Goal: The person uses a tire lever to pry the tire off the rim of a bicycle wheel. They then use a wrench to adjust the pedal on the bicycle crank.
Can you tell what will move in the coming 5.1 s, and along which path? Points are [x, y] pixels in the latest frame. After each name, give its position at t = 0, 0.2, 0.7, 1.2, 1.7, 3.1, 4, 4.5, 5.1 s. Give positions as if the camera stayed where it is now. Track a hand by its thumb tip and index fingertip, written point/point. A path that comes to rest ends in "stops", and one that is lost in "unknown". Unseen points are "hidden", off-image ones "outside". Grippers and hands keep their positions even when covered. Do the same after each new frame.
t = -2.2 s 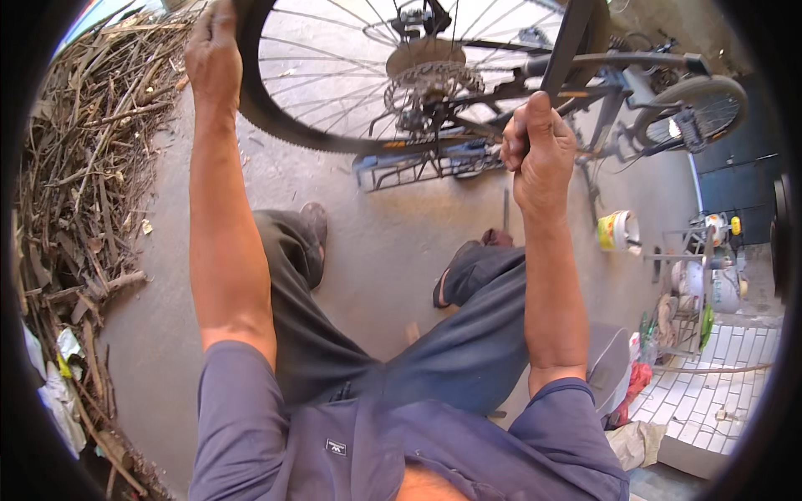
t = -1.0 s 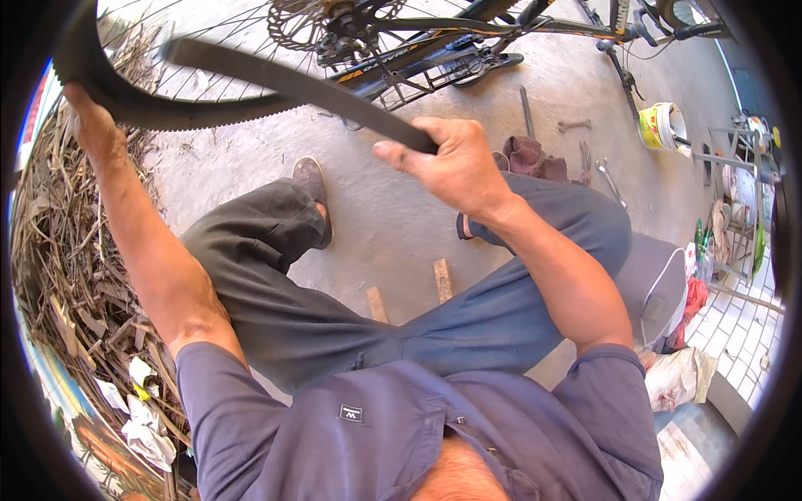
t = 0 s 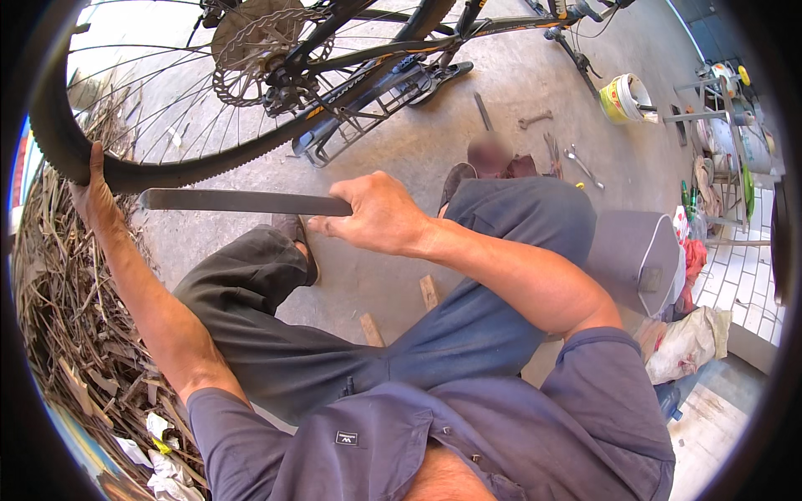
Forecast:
flat metal tire lever: [251, 202] [253, 205] [256, 207] [260, 193] [264, 182] [278, 134] [274, 153] hidden hidden
bicycle rear wheel with knobby tire: [263, 40] [267, 40] [265, 38] [272, 41] [273, 42] [276, 47] [255, 46] [232, 59] [245, 48]
left hand: [98, 144]/[88, 148] [112, 136]/[93, 148] [111, 132]/[89, 159] [95, 143]/[93, 148] [68, 171]/[84, 157] [68, 183]/[85, 163] [67, 166]/[89, 138] [66, 164]/[85, 140] [71, 152]/[96, 127]
right hand: [319, 224]/[337, 214] [318, 224]/[337, 215] [323, 225]/[345, 217] [325, 223]/[346, 216] [323, 219]/[344, 213] [319, 189]/[333, 192] [323, 200]/[344, 203] unknown

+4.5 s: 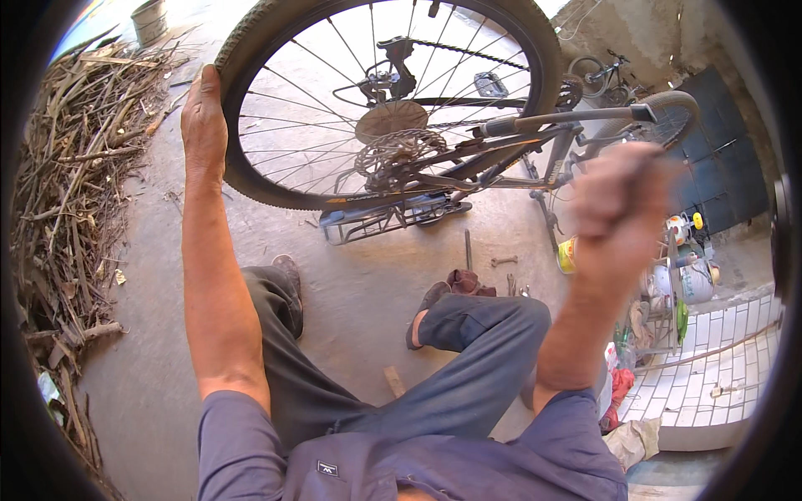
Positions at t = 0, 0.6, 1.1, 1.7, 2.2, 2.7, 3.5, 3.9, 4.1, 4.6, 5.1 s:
flat metal tire lever: [642, 182] [523, 55] [475, 32] [401, 8] [733, 157] [477, 11] hidden [723, 82] hidden hidden [466, 32]
bicycle rear wheel with knobby tire: [392, 130] [407, 131] [404, 126] [409, 128] [409, 128] [397, 129] [405, 129] [399, 130] [407, 127] [396, 129] [404, 126]
left hand: [207, 66]/[216, 67] [221, 63]/[236, 69] [223, 67]/[233, 70] [227, 64]/[235, 66] [237, 57]/[237, 61] [214, 56]/[220, 46] [234, 64]/[224, 65] [238, 62]/[218, 60] [247, 60]/[225, 59] [254, 64]/[221, 59] [251, 62]/[232, 52]
right hand: [669, 163]/[630, 161] [527, 92]/[503, 127] [464, 66]/[441, 113] [418, 81]/[412, 120] [640, 50]/[586, 88] [493, 69]/[478, 101] unknown

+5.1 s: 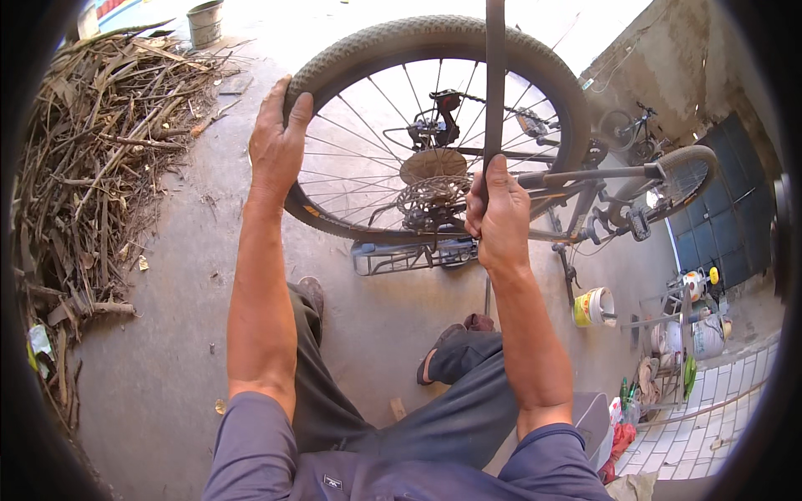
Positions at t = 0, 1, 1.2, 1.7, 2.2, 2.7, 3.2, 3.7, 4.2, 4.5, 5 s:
flat metal tire lever: [495, 94] [586, 73] [751, 233] [752, 216] [420, 151] [350, 257] [352, 274] [352, 273] [348, 275] [353, 277] [354, 283]
bicycle rear wheel with knobby tire: [434, 173] [431, 176] [430, 175] [431, 173] [436, 171] [422, 173] [421, 173] [401, 167] [415, 169] [409, 167] [416, 169]
left hand: [307, 95]/[286, 81] [292, 94]/[283, 81] [297, 94]/[283, 80] [306, 93]/[291, 76] [291, 95]/[284, 83] [241, 102]/[254, 107] [248, 93]/[257, 92] [220, 108]/[234, 101] [271, 28]/[280, 38] [228, 87]/[250, 87] [241, 51]/[262, 65]
right hand: [501, 160]/[476, 191] [579, 114]/[550, 148] [759, 237]/[712, 187] [772, 223]/[721, 177] [443, 221]/[434, 248] [395, 290]/[401, 310] [392, 306]/[401, 323] [387, 304]/[395, 320] [384, 305]/[391, 322] [388, 307]/[393, 322] [388, 314]/[394, 330]

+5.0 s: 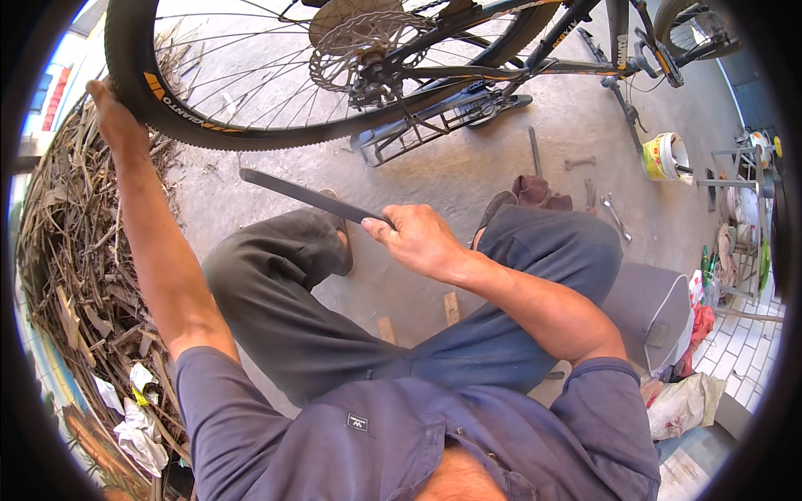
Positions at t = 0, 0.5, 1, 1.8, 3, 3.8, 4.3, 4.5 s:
flat metal tire lever: [316, 199] [316, 210] [327, 206] [327, 214] [325, 221] stops
bicycle rear wheel with knobby tire: [358, 33] [349, 32] [351, 35] [343, 34] [342, 41] [342, 43] [334, 42] [331, 42]
left hand: [95, 89]/[130, 68] [106, 90]/[128, 74] [119, 102]/[134, 94] [168, 84]/[142, 108] [173, 93]/[148, 120] stops
right hand: [367, 222]/[389, 235] [367, 230]/[389, 240] [374, 232]/[390, 238] [372, 243]/[389, 247] [368, 247]/[385, 250] stops

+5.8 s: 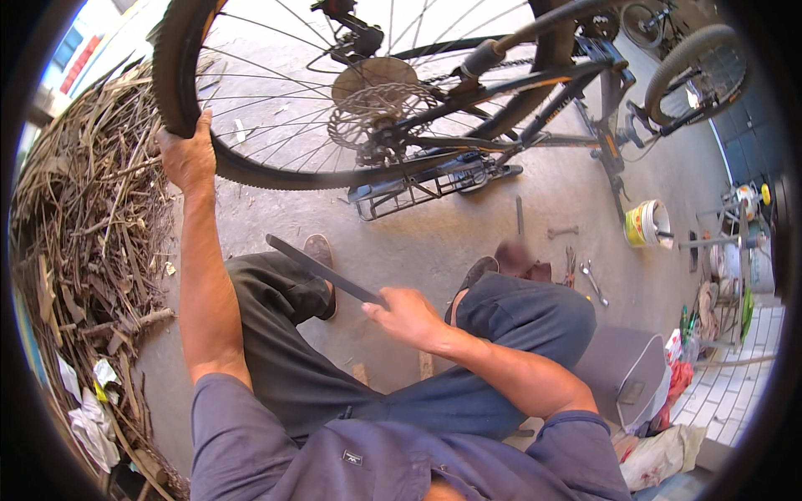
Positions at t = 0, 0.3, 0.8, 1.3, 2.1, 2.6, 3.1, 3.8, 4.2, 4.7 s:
bicycle rear wheel with knobby tire: [376, 96] [380, 95] [380, 93] [378, 92] [370, 93] stops
left hand: [210, 110]/[177, 128] [213, 109]/[179, 130] [211, 109]/[181, 129] [211, 106]/[177, 125] [205, 107]/[178, 121] [208, 107]/[174, 122] [201, 107]/[179, 116] [200, 106]/[176, 119] [198, 103]/[174, 115] [151, 114]/[158, 117]

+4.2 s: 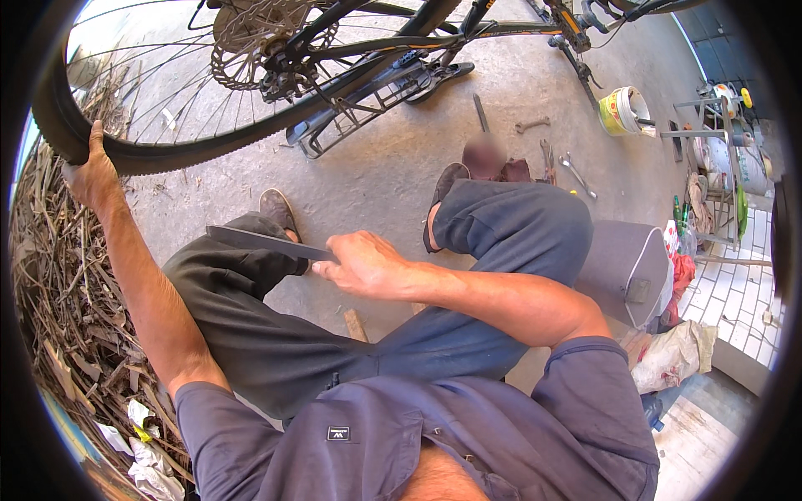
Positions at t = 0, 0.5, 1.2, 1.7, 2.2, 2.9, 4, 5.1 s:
flat metal tire lever: [273, 245] [274, 244] [276, 244] [277, 243] [273, 244] [277, 243] [284, 244] [290, 246]
left hand: [98, 121]/[84, 144] [57, 160]/[68, 156] [52, 167]/[68, 168] [55, 163]/[75, 164] [58, 164]/[77, 168] [62, 156]/[80, 160] [67, 152]/[80, 150] unknown
right hand: [320, 268]/[338, 263] [318, 268]/[341, 264] [321, 268]/[342, 264] [320, 266]/[343, 262] [319, 269]/[341, 263] [321, 268]/[343, 263] [326, 267]/[346, 263] [332, 266]/[355, 259]

